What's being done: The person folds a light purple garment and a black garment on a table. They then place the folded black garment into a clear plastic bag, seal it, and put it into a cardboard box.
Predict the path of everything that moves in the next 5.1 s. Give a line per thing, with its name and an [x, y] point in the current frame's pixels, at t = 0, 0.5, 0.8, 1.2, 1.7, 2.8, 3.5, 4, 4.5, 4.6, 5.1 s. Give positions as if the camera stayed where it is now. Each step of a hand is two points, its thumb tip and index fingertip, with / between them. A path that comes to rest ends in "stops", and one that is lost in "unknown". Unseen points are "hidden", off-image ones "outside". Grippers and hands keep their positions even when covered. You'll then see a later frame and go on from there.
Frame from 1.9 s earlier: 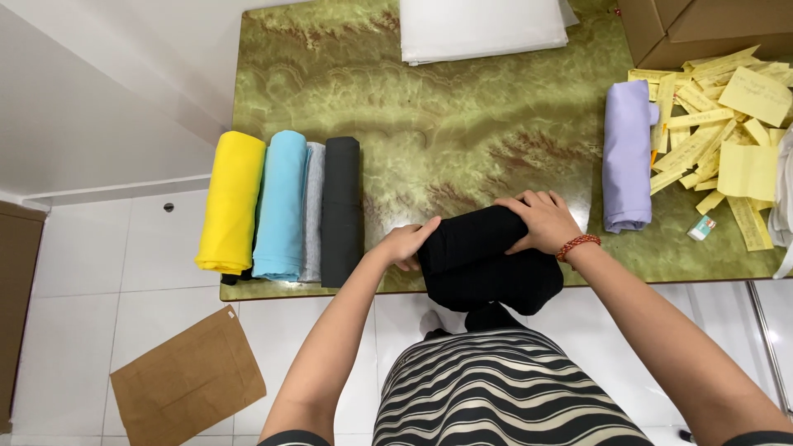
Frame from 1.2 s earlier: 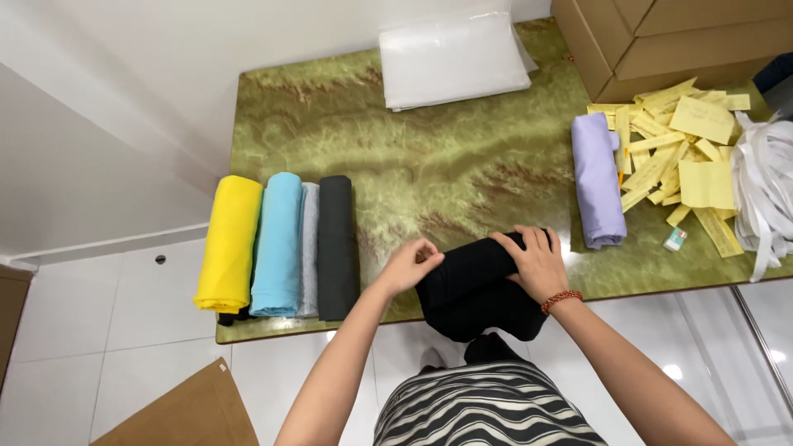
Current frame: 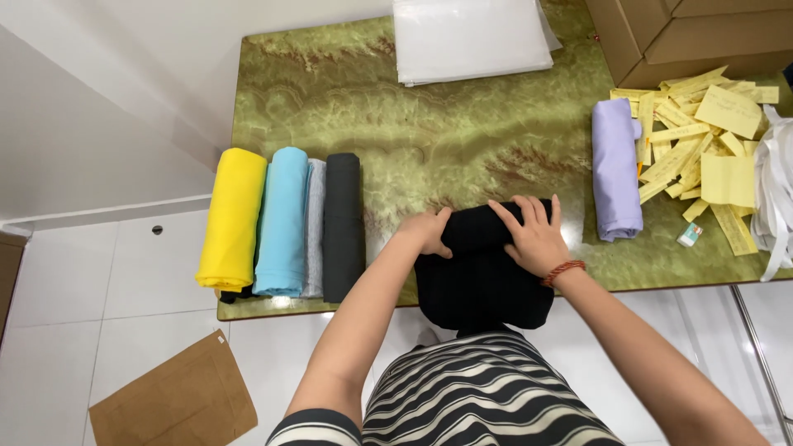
black garment: [483, 258] [482, 229] [476, 226] [471, 217] [466, 232] [457, 259] [543, 182] [568, 174] [584, 180] stops
left hand: [453, 257]/[450, 210] [435, 209]/[442, 185] [428, 207]/[440, 182] [426, 185]/[444, 167] [432, 242]/[442, 215] [431, 271]/[455, 237] [460, 226]/[461, 206] [454, 230]/[458, 204] [453, 231]/[458, 204] [453, 231]/[457, 205] [440, 222]/[437, 199]
right hand: [509, 247]/[492, 200] [520, 205]/[513, 154] [508, 224]/[553, 192] [504, 246]/[512, 218] [537, 224]/[551, 215] [468, 275]/[473, 245] [538, 197]/[541, 164] [562, 184]/[572, 151] [579, 192]/[591, 158] [576, 193]/[588, 160] [551, 175]/[563, 156]

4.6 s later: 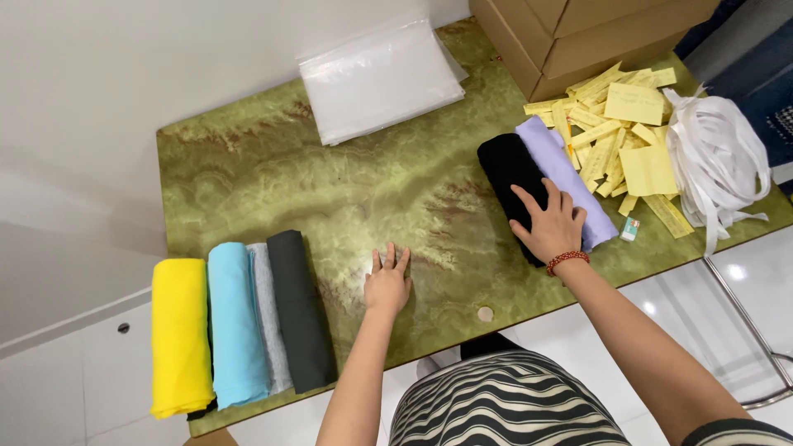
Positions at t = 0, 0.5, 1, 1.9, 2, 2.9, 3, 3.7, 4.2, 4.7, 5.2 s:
left hand: [410, 281]/[408, 252] [394, 277]/[386, 253] [393, 279]/[376, 257] [394, 281]/[371, 260] [394, 282]/[369, 260] [386, 285]/[370, 263] [384, 284]/[371, 265] [368, 212]/[364, 207] [348, 157]/[342, 165] [327, 125]/[327, 133] [328, 130]/[327, 132]
right hand: [513, 221]/[515, 187] [485, 209]/[491, 187] [450, 250]/[450, 227] [451, 251]/[452, 223] [451, 251]/[451, 224] [455, 251]/[453, 226] [455, 251]/[453, 226] [442, 130]/[447, 119] [467, 88]/[469, 87] [463, 86]/[456, 82] [454, 85]/[465, 84]

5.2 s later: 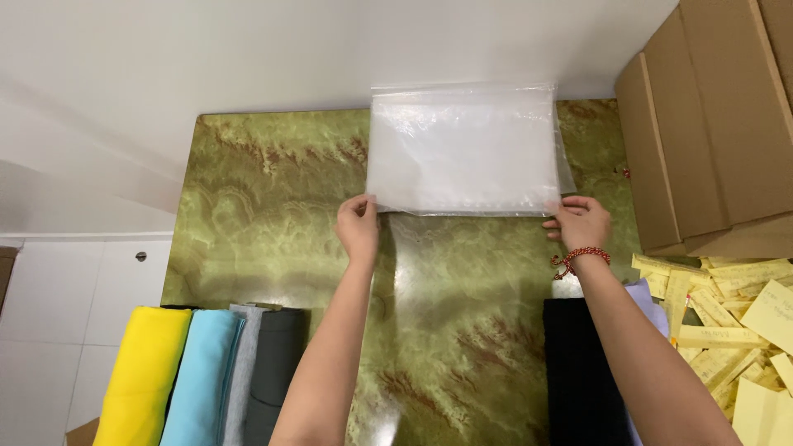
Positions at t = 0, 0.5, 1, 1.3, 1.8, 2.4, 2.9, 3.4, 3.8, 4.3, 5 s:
clear plastic bag: [462, 151] [455, 186] [423, 224] [445, 260] [404, 231] [364, 230] [353, 260] [356, 270] [364, 265] [364, 269] [379, 259]
left hand: [372, 201]/[370, 200] [373, 244]/[362, 234] [357, 303]/[348, 269] [352, 273]/[358, 265] [268, 175]/[278, 172] [352, 265]/[338, 237] [450, 354]/[449, 332] [442, 339]/[446, 330] [454, 349]/[455, 341] [460, 351]/[454, 350] [392, 366]/[387, 369]
right hand: [549, 201]/[563, 201] [538, 218]/[561, 206] [519, 235]/[528, 227] [546, 249]/[548, 245] [533, 275]/[539, 270] [481, 287]/[485, 285] [466, 311]/[474, 320] [477, 314]/[474, 323] [469, 322]/[473, 341] [470, 331]/[473, 342] [504, 315]/[506, 325]

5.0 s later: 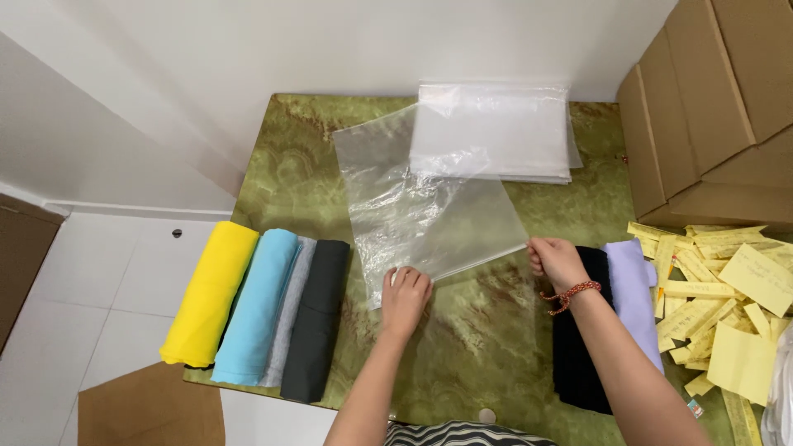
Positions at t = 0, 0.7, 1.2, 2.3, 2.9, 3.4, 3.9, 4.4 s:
clear plastic bag: [424, 201] [456, 192] [460, 197] [463, 204] [463, 201] [474, 215] [465, 223] [475, 209]
left hand: [429, 285]/[425, 286] [399, 294]/[384, 285] [430, 290]/[419, 278] [514, 260]/[511, 252] [426, 272]/[425, 258] [442, 255]/[440, 232] [440, 268]/[440, 237] [445, 274]/[446, 235]
right hand: [526, 244]/[528, 251] [559, 238]/[563, 247] [561, 240]/[564, 249] [562, 237]/[565, 247] [570, 236]/[570, 246] [492, 270]/[480, 260] [450, 251]/[452, 222] [445, 189]/[454, 135]

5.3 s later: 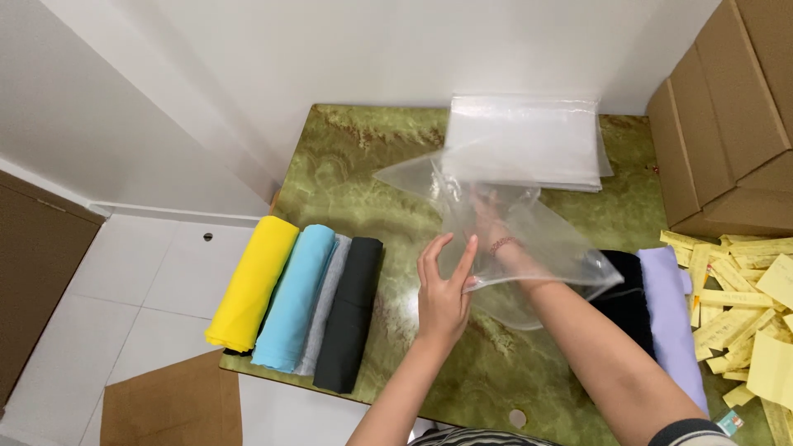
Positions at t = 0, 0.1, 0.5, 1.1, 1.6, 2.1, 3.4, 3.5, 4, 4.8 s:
black garment: [622, 310] [622, 310] [622, 310] [622, 310] [596, 311] [558, 333] [490, 333] [492, 307] [497, 252] [492, 216]
clear plastic bag: [502, 229] [497, 237] [500, 189] [471, 225] [470, 226] [469, 222] [454, 230] [453, 232] [469, 240] [493, 228]
left hand: [476, 279]/[474, 239] [475, 281]/[474, 243] [450, 284]/[450, 252] [440, 278]/[437, 245] [436, 282]/[437, 258] [436, 286]/[438, 271] [430, 287]/[460, 270] [429, 292]/[460, 274] [457, 324]/[478, 318] [436, 294]/[438, 290]
right hand: [466, 227]/[472, 186] [453, 214]/[471, 162] [437, 183]/[464, 156] [469, 295]/[472, 287] [601, 311]/[637, 303] [536, 326]/[586, 333] [476, 325]/[504, 316] [478, 293]/[500, 298] [487, 232]/[508, 267] [520, 216]/[489, 211]

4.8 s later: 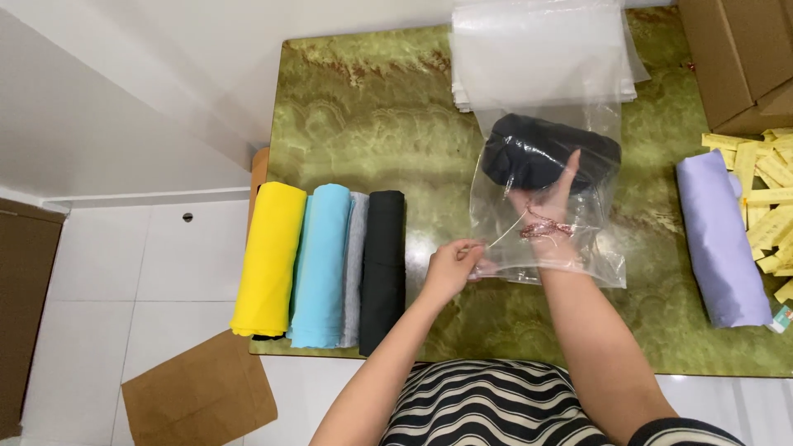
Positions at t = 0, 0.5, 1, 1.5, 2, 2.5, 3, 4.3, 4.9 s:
black garment: [549, 154] [529, 165] [523, 172] [532, 186] [528, 178] [522, 144] [514, 115] [514, 127] [514, 127]
clear plastic bag: [545, 167] [531, 188] [524, 199] [527, 211] [531, 211] [531, 199] [532, 197] [510, 205] [516, 212]
left hand: [488, 251]/[487, 245] [455, 270]/[454, 254] [444, 277]/[441, 273] [463, 251]/[457, 253] [459, 247]/[456, 252] [459, 232]/[456, 245] [453, 238]/[448, 246] [438, 234]/[428, 227] [460, 198]/[450, 167]
right hand: [589, 148]/[538, 148] [527, 167]/[510, 184] [556, 197]/[569, 207] [548, 232]/[573, 215] [495, 209]/[502, 186] [501, 191]/[502, 178] [497, 161]/[493, 136] [541, 309]/[550, 274] [563, 178]/[571, 155]

